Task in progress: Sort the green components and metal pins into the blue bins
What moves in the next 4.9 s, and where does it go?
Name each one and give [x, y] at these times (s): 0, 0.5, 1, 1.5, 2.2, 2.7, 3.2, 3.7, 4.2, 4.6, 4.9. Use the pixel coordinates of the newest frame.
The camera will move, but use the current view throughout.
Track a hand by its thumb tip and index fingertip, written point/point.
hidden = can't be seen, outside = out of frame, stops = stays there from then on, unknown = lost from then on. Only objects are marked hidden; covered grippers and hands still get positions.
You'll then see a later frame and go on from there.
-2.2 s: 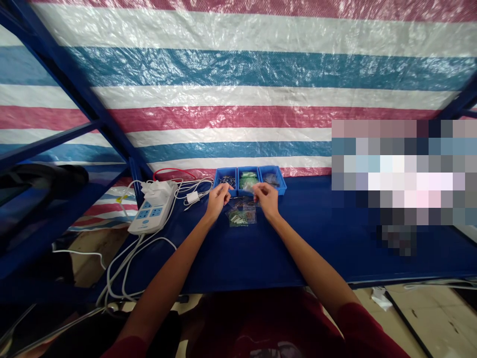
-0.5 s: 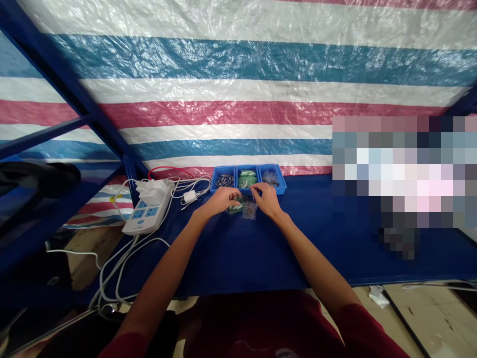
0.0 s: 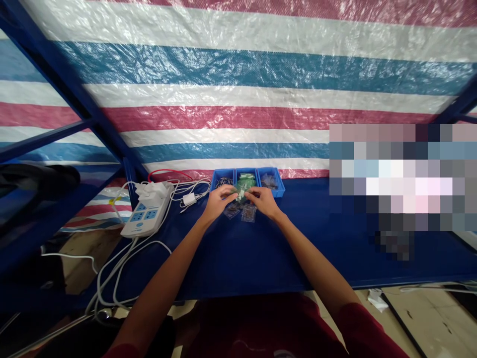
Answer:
clear bag of green components: [240, 194] [240, 193] [239, 196] [240, 199] [240, 197] [242, 194] [247, 181] stops
left hand: [239, 195]/[235, 191] [234, 191]/[235, 193] [234, 191]/[236, 194] [236, 192]/[235, 191] [234, 192]/[234, 194] [238, 190]/[235, 190] [245, 176]/[246, 171] [250, 182]/[251, 177] [238, 197]/[240, 199] [237, 192]/[238, 190] [243, 197]/[241, 199]
right hand: [245, 193]/[247, 200] [247, 193]/[244, 195] [245, 197]/[243, 199] [248, 197]/[243, 197] [245, 202]/[239, 192] [252, 191]/[250, 198] [259, 189]/[254, 193] [253, 193]/[252, 197] [246, 208]/[248, 206] [250, 193]/[252, 197] [248, 195]/[249, 196]

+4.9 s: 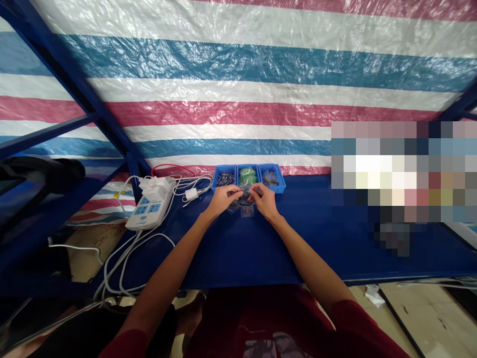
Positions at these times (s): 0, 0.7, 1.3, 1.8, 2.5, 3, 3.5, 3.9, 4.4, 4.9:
small clear bag of metal pins: [246, 194] [245, 196] [243, 196] [241, 195] [244, 194] [242, 190] [262, 181] [269, 178] hidden hidden
small clear bag of metal pins: [233, 207] [233, 207] [233, 207] [233, 207] [233, 207] [233, 207] [233, 207] [234, 205] [237, 203] [240, 198]
left hand: [244, 193]/[243, 194] [244, 196]/[242, 196] [239, 190]/[242, 188] [240, 191]/[238, 196] [241, 193]/[241, 192] [240, 192]/[239, 193] [236, 189]/[237, 190] [237, 202]/[236, 200] [242, 210]/[238, 203] [239, 196]/[238, 195]
right hand: [249, 190]/[251, 192] [248, 192]/[245, 192] [248, 192]/[244, 195] [247, 195]/[242, 188] [249, 193]/[243, 188] [250, 192]/[246, 183] [261, 181]/[261, 183] [262, 185]/[260, 182] [250, 202]/[250, 201] [245, 194]/[244, 199]

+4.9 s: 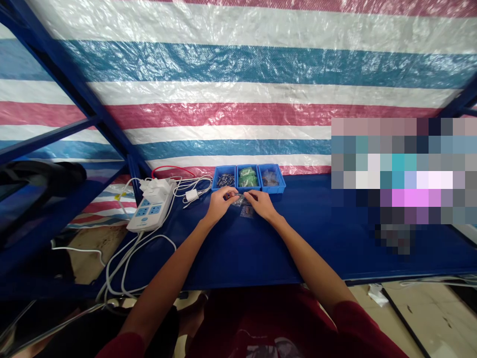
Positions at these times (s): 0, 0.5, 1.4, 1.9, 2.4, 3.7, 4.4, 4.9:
small clear bag of metal pins: [240, 199] [242, 197] [256, 184] hidden hidden hidden hidden hidden
small clear bag of metal pins: hidden hidden hidden [242, 200] [241, 195] [241, 195] [293, 204] [291, 206]
left hand: [239, 197]/[238, 195] [240, 195]/[239, 194] [235, 192]/[236, 190] [238, 204]/[236, 205] [236, 191]/[238, 193] [238, 189]/[237, 201] [250, 214]/[249, 206] [247, 212]/[247, 206]
right hand: [245, 194]/[243, 200] [245, 194]/[243, 197] [254, 184]/[255, 187] [252, 191]/[249, 192] [245, 194]/[243, 196] [245, 196]/[242, 195] [253, 187]/[251, 188] [287, 200]/[291, 186]

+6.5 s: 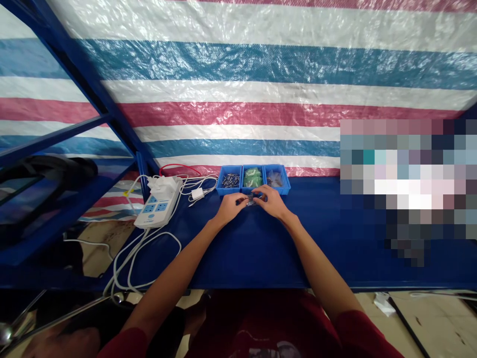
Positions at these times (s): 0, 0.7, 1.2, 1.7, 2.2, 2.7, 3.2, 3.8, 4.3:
small clear bag of metal pins: [250, 201] [250, 195] [249, 194] [247, 193] [273, 181] hidden hidden hidden hidden
small clear bag of metal pins: hidden hidden hidden hidden [256, 201] [250, 200] [245, 197] [246, 196] [250, 196]
left hand: [248, 200]/[249, 201] [245, 192]/[241, 183] [247, 194]/[245, 197] [239, 187]/[240, 189] [247, 204]/[247, 200] [243, 199]/[245, 203] [242, 192]/[245, 192] [243, 190]/[242, 194] [249, 197]/[246, 193]
right hand: [254, 198]/[251, 194] [252, 195]/[248, 193] [253, 193]/[249, 189] [252, 189]/[255, 196] [262, 187]/[261, 187] [257, 205]/[254, 198] [248, 198]/[246, 198] [251, 197]/[244, 192] [253, 193]/[251, 195]

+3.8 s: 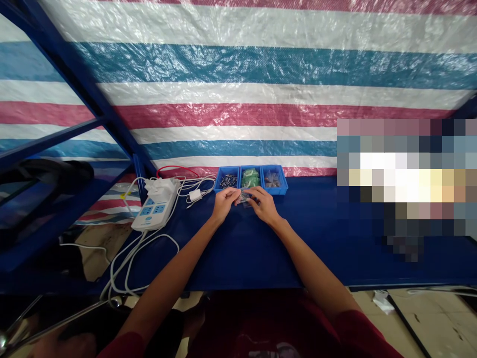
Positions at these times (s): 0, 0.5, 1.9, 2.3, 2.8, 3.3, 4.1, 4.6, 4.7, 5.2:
small clear bag of metal pins: [244, 197] [248, 197] [246, 193] [247, 198] [269, 181] hidden hidden hidden hidden hidden
left hand: [241, 190]/[241, 195] [247, 197]/[245, 194] [243, 193]/[238, 186] [247, 197]/[243, 200] [242, 195]/[242, 196] [246, 206]/[246, 203] [245, 204]/[246, 203] [244, 199]/[246, 198] [241, 195]/[245, 193] [244, 195]/[245, 193]
right hand: [249, 198]/[242, 193] [251, 193]/[249, 196] [251, 195]/[245, 187] [248, 196]/[251, 201] [261, 188]/[259, 187] [258, 203]/[259, 202] [258, 199]/[256, 198] [255, 198]/[255, 198] [252, 197]/[251, 197] [250, 191]/[250, 194]

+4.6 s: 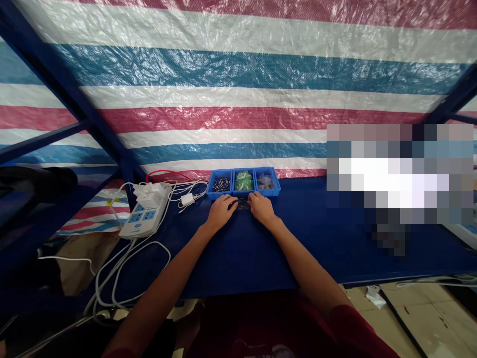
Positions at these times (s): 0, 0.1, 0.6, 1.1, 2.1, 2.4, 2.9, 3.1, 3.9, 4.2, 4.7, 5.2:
left hand: [237, 202]/[239, 201] [234, 198]/[238, 196] [237, 198]/[238, 197] [234, 195]/[234, 204] [237, 197]/[237, 200] [234, 194]/[236, 195] [242, 205]/[241, 196] [242, 203]/[240, 196] [236, 198]/[238, 197] [239, 201]/[241, 200] [237, 200]/[239, 198] [212, 180]/[212, 178]
right hand: [249, 201]/[248, 201] [245, 200]/[244, 200] [243, 194]/[243, 197] [242, 194]/[244, 204] [242, 196]/[242, 202] [245, 192]/[245, 204] [242, 199]/[242, 203] [243, 198]/[243, 203] [241, 196]/[244, 208] [249, 190]/[248, 202] [242, 198]/[244, 204] [243, 196]/[242, 204]

